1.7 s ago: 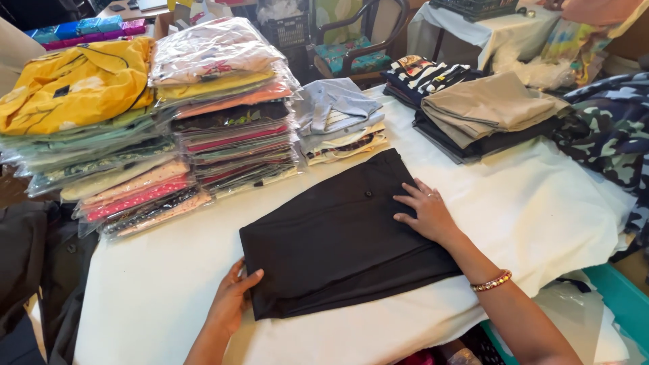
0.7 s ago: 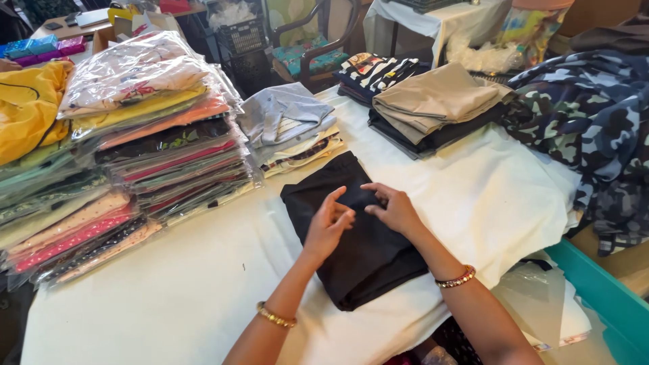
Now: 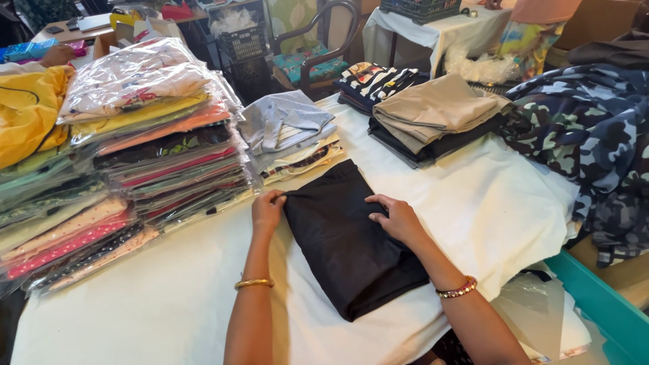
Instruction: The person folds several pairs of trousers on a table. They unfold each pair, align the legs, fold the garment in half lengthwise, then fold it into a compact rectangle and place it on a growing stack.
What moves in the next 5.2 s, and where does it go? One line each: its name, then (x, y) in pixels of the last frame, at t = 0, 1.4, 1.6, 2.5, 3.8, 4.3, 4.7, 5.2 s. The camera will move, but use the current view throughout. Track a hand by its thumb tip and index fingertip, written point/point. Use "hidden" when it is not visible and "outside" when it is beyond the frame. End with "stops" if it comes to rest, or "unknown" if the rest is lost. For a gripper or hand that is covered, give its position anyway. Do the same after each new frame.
black trousers: (351, 239) (349, 234) (352, 239) (358, 240) (374, 209) (448, 57) (447, 102) (446, 103)
left hand: (283, 199)/(282, 195) (391, 334)/(394, 281) outside/(413, 342) (299, 262)/(307, 261) (294, 272)/(301, 267) (287, 272)/(295, 266) stops
right hand: (370, 216)/(368, 199) (380, 210)/(385, 200) (380, 211)/(386, 197) (379, 212)/(388, 209) (397, 178)/(390, 169) (467, 61)/(479, 50) (458, 114)/(468, 113) (464, 113)/(497, 101)

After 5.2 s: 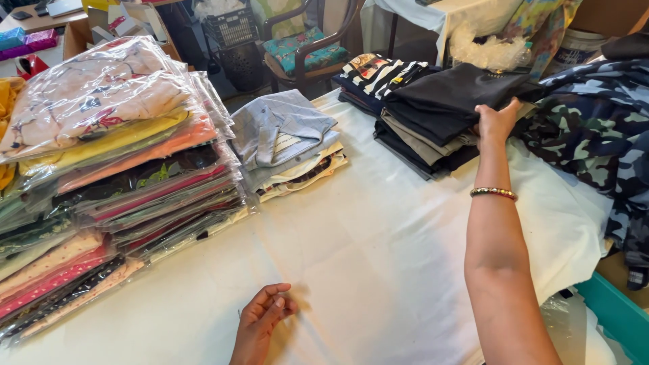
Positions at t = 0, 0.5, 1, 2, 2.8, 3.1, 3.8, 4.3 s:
left hand: (279, 298)/(287, 288) (279, 298)/(287, 288) (280, 298)/(289, 289) (283, 299)/(292, 292) (281, 300)/(289, 292) (287, 295)/(294, 287) outside/(139, 349) outside
right hand: (477, 109)/(514, 96) (396, 120)/(423, 94) (446, 129)/(433, 101) (393, 130)/(404, 93) (461, 113)/(477, 105) (439, 126)/(467, 90) (259, 290)/(247, 265) (257, 289)/(247, 264)

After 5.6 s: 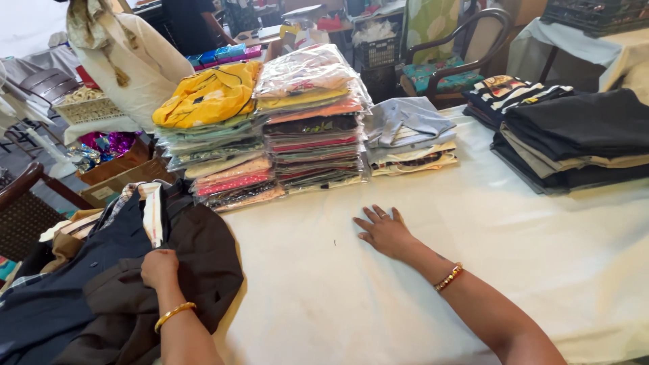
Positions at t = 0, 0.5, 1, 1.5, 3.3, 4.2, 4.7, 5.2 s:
dark brown trousers: (167, 289) (171, 272) (192, 284) (305, 274) (336, 261) (338, 263) (341, 269) (331, 278)
left hand: (166, 250)/(161, 256) (161, 262)/(137, 269) (258, 193)/(253, 180) (429, 296)/(443, 286) (142, 334)/(145, 320) (163, 268)/(166, 245) (303, 263)/(313, 230) (421, 214)/(416, 202)
right hand: (360, 235)/(356, 217) (360, 236)/(355, 218) (364, 231)/(359, 209) (391, 208)/(384, 198) (422, 198)/(424, 178) (492, 257)/(486, 218) (469, 270)/(465, 244) (463, 253)/(464, 242)

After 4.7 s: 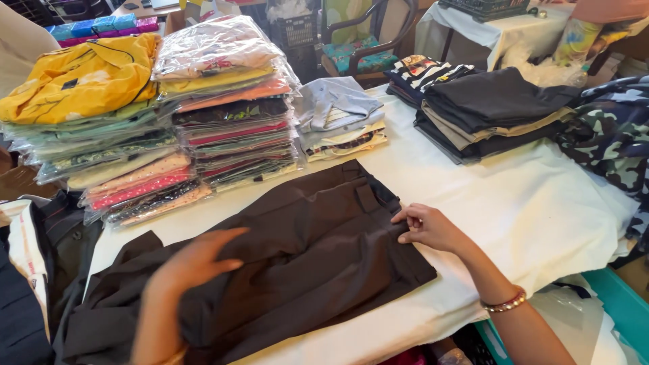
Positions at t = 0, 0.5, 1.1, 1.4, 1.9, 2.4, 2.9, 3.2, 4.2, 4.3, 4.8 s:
dark brown trousers: (279, 266) (266, 277) (259, 263) (258, 262) (259, 262) (256, 263) (255, 262) (260, 257) (324, 223) (326, 222) (344, 218)
left hand: (237, 266)/(243, 228) (353, 195)/(347, 183) (339, 183)/(335, 184) (341, 187)/(340, 185) (355, 193)/(346, 182) (358, 195)/(351, 181) (353, 191)/(352, 178) (322, 199)/(331, 185) (128, 267)/(139, 258) (126, 267)/(138, 259) (171, 284)/(175, 279)
right hand: (402, 242)/(395, 218) (394, 227)/(395, 217) (364, 180)/(362, 174) (360, 189)/(359, 186) (356, 189)/(363, 170) (360, 194)/(365, 182) (359, 193)/(367, 179) (375, 176)/(386, 165) (452, 155)/(467, 149) (459, 154)/(475, 147) (471, 153)/(481, 143)

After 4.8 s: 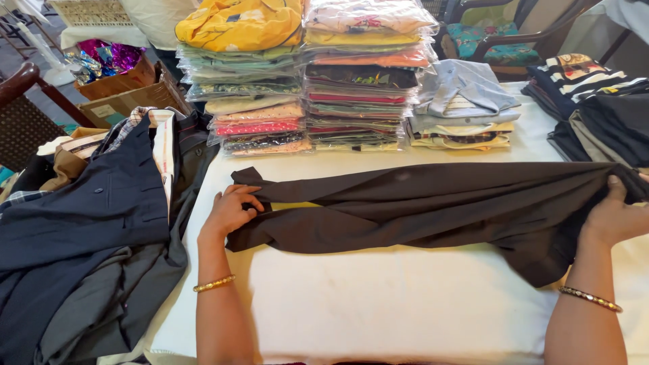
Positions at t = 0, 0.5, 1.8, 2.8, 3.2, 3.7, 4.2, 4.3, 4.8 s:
dark brown trousers: (431, 208) (427, 207) (425, 212) (437, 199) (421, 148) (382, 223) (372, 226) (377, 225) (399, 241)
left hand: (255, 213)/(258, 210) (241, 185)/(225, 171) (224, 202)/(225, 195) (164, 196)/(165, 188) (154, 132)/(156, 129) (159, 211)/(163, 206) (158, 214)/(168, 215) (161, 206)/(165, 209) (133, 180)/(135, 170)
right hand: (610, 184)/(632, 176) (614, 185)/(626, 179) (611, 189)/(630, 183) outside outside (624, 279)/(634, 266) (606, 321)/(601, 287) (598, 316)/(591, 286) outside

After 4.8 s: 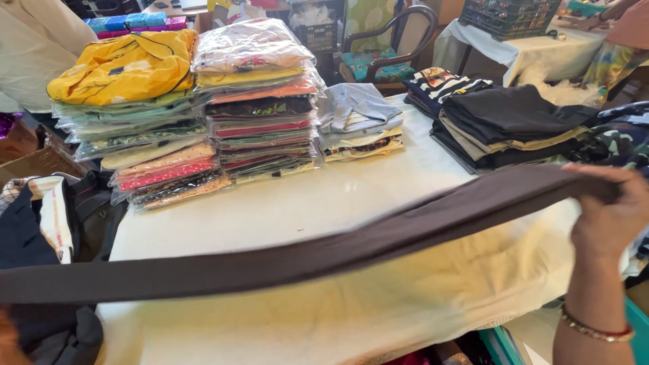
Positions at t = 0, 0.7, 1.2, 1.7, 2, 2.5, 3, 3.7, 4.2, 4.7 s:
dark brown trousers: (324, 253) (297, 141) (292, 236) (290, 249) (290, 249) (290, 249) (290, 249) (294, 243) stops
left hand: (24, 267)/(24, 255) (19, 218)/(25, 209) (57, 287)/(59, 274) unknown
right hand: (571, 187)/(586, 180) (501, 132)/(507, 123) (480, 222)/(482, 216) (500, 220)/(480, 207) (386, 196)/(384, 178) (396, 189)/(403, 166) (400, 183)/(406, 162) (486, 251)/(471, 229) (470, 221)/(468, 207) (465, 212)/(473, 207)

